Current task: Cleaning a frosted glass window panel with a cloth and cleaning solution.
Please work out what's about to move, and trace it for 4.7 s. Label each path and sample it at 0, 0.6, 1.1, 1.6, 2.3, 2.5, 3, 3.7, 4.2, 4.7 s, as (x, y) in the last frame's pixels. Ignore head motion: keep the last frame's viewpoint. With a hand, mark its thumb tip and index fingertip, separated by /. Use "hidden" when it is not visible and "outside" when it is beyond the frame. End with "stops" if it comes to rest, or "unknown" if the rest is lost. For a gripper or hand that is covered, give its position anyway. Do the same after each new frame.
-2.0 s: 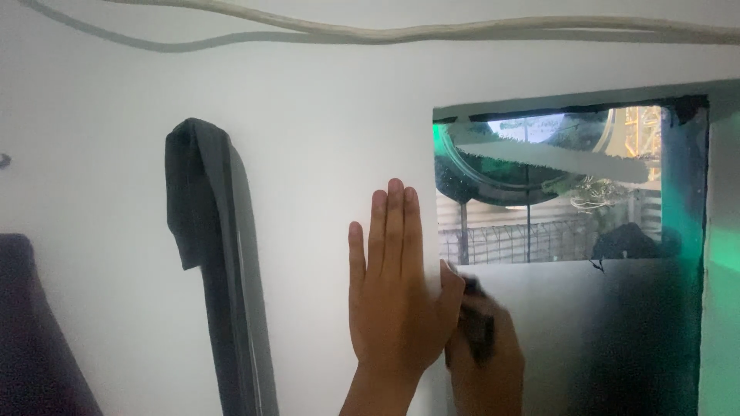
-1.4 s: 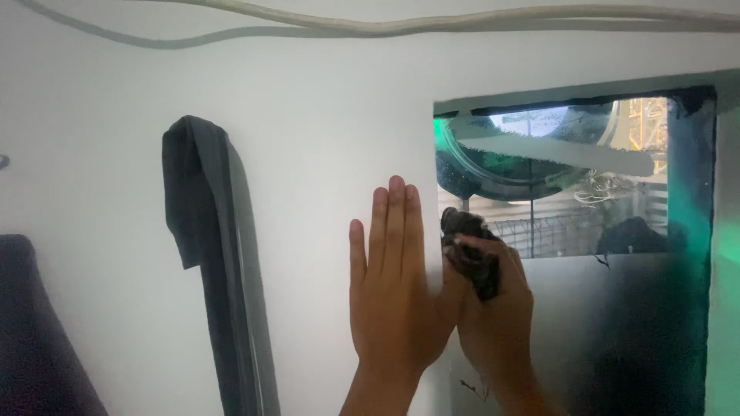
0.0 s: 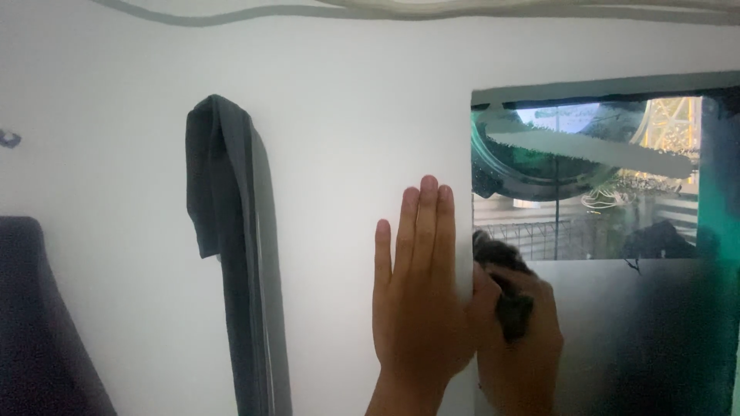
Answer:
dark crumpled cloth: (505, 281) (505, 358) (508, 284) (492, 355) (502, 373) (498, 382) (488, 295) (503, 375) (495, 352) (495, 389)
left hand: (476, 262)/(437, 190) (478, 271)/(445, 193) (483, 284)/(446, 214) (475, 318)/(439, 257) (472, 320)/(438, 259) (469, 319)/(437, 262) (465, 315)/(436, 259) (460, 312)/(431, 254) stops
right hand: (480, 280)/(496, 271) (488, 367)/(496, 335) (491, 291)/(502, 279) (494, 363)/(492, 349) (454, 333)/(457, 318) (415, 380)/(429, 358) (474, 313)/(475, 286) (477, 387)/(486, 366) (465, 362)/(476, 343) (479, 394)/(482, 378)

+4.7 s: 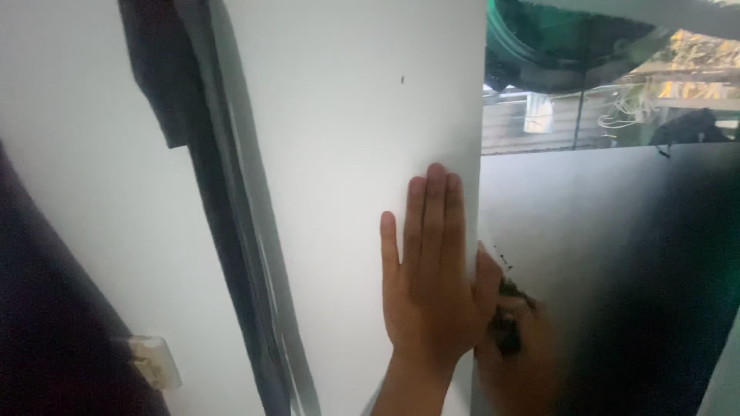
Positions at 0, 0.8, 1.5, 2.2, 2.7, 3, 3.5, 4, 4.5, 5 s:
dark crumpled cloth: (508, 318) (501, 363) (515, 271) (521, 263) (518, 325) (507, 356) (502, 245) (499, 350) (510, 247) (499, 336)
left hand: (483, 251)/(450, 181) (486, 258)/(456, 193) (487, 254)/(460, 189) (492, 259)/(462, 194) (494, 261)/(460, 198) (486, 262)/(457, 199) (482, 272)/(456, 207) (476, 275)/(453, 212) (481, 273)/(454, 210) (470, 274)/(445, 210)
right hand: (490, 322)/(495, 307) (492, 354)/(497, 340) (486, 283)/(498, 273) (494, 282)/(514, 256) (495, 329)/(506, 316) (507, 342)/(506, 345) (491, 263)/(497, 237) (482, 354)/(486, 333) (492, 266)/(510, 244) (472, 328)/(481, 311)

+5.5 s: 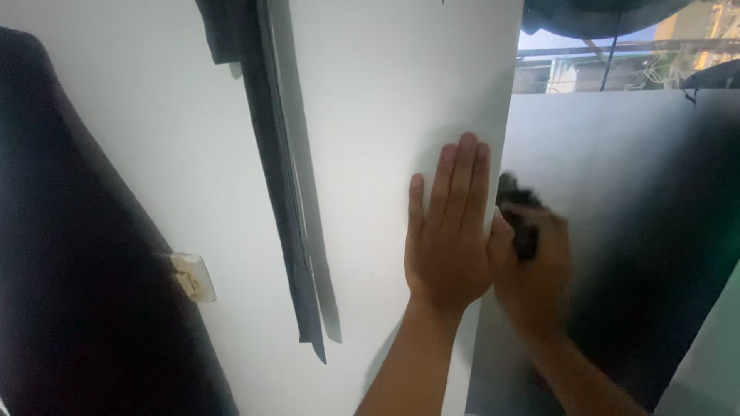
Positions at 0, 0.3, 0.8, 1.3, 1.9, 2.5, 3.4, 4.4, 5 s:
dark crumpled cloth: (520, 215) (515, 201) (500, 289) (504, 212) (492, 316) (500, 241) (508, 250) (491, 276) (478, 348)
left hand: (499, 217)/(479, 153) (494, 218)/(475, 159) (486, 219)/(470, 157) (489, 225)/(470, 163) (477, 233)/(463, 169) (477, 236)/(457, 170) (476, 240)/(456, 176) (463, 266)/(447, 203) (459, 263)/(448, 201)
right hand: (500, 232)/(508, 230) (494, 214)/(503, 195) (483, 291)/(492, 277) (491, 223)/(506, 209) (473, 316)/(481, 306) (480, 245)/(491, 234) (490, 266)/(501, 250) (464, 286)/(467, 286) (464, 343)/(470, 339)

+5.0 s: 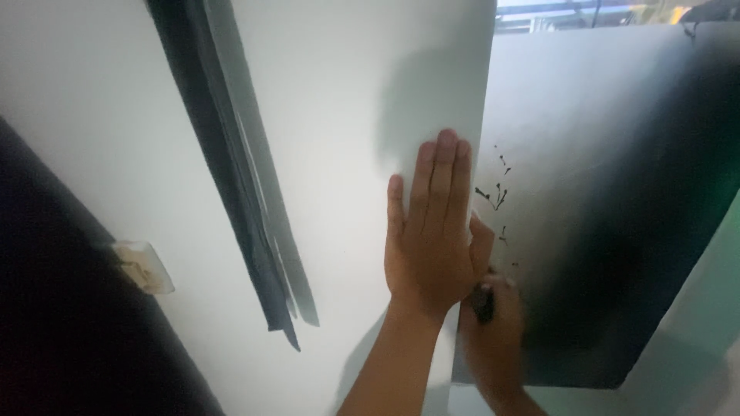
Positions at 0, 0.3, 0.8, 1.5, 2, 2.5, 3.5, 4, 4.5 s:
dark crumpled cloth: (484, 297) (502, 260) (495, 275) (496, 230) (489, 301) (495, 282) (492, 279) (478, 321) (469, 369)
left hand: (469, 213)/(457, 145) (474, 218)/(460, 152) (481, 237)/(464, 174) (475, 235)/(462, 177) (475, 236)/(462, 179) (467, 237)/(458, 180) (466, 240)/(456, 181) stops
right hand: (471, 293)/(477, 289) (478, 275)/(484, 264) (468, 274)/(482, 268) (479, 247)/(491, 235) (466, 292)/(479, 285) (481, 328)/(489, 322) (471, 283)/(481, 276) (462, 315)/(470, 310) (470, 384)/(480, 372)

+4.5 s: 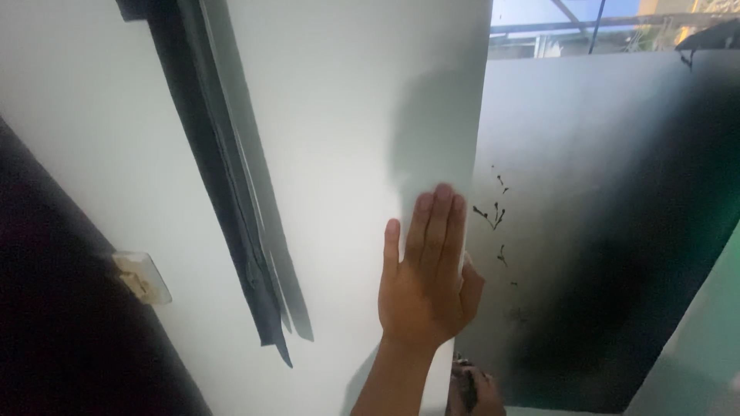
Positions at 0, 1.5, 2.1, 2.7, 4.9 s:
dark crumpled cloth: (465, 382) (458, 397) (480, 404) (494, 404) outside
left hand: (460, 258)/(455, 200) (459, 243)/(457, 187) (462, 251)/(458, 191) (461, 253)/(455, 195) (461, 247)/(445, 189)
right hand: (465, 398)/(476, 386) (447, 414)/(459, 386) outside/(488, 393) outside/(504, 394) outside/(585, 402)

